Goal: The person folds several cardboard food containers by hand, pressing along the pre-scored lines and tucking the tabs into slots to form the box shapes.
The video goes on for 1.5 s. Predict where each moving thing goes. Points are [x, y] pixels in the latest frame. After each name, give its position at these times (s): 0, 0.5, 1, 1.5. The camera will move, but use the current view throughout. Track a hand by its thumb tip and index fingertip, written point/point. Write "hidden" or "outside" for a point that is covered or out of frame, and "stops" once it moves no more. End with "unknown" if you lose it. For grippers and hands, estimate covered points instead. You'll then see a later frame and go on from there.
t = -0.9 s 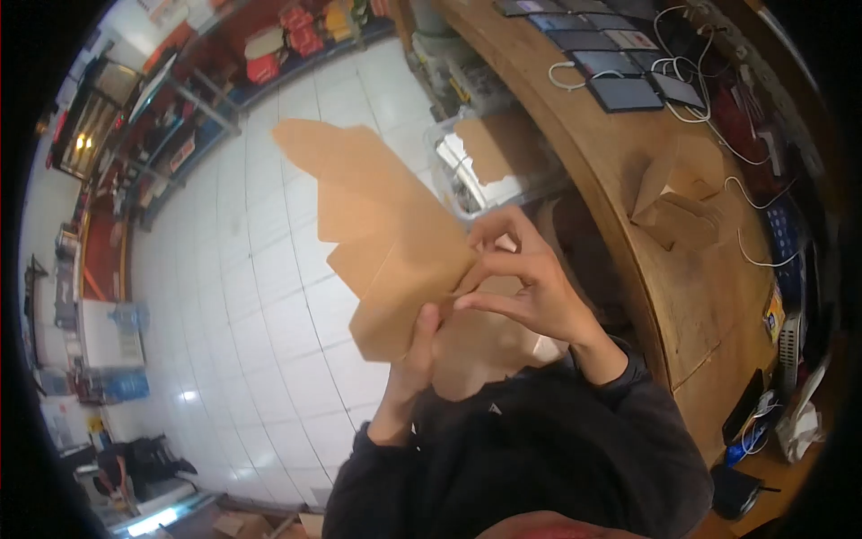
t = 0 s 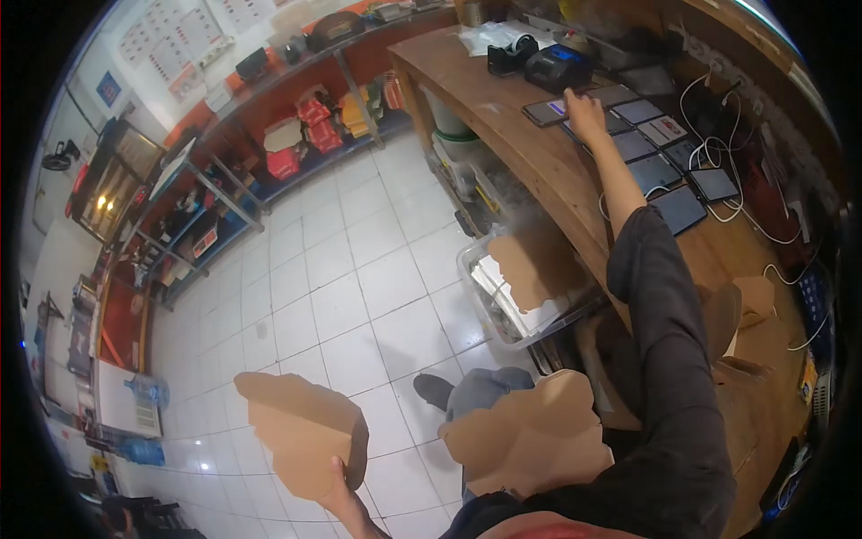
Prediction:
brown cardboard food container: [307, 431] [305, 427] [340, 397] [401, 450]
left hand: [332, 459]/[301, 452] [334, 454]/[306, 448] [352, 429]/[323, 411] [389, 492]/[405, 457]
right hand: [573, 102]/[570, 94] [566, 105]/[563, 97] [452, 96]/[453, 89] [439, 515]/[420, 521]

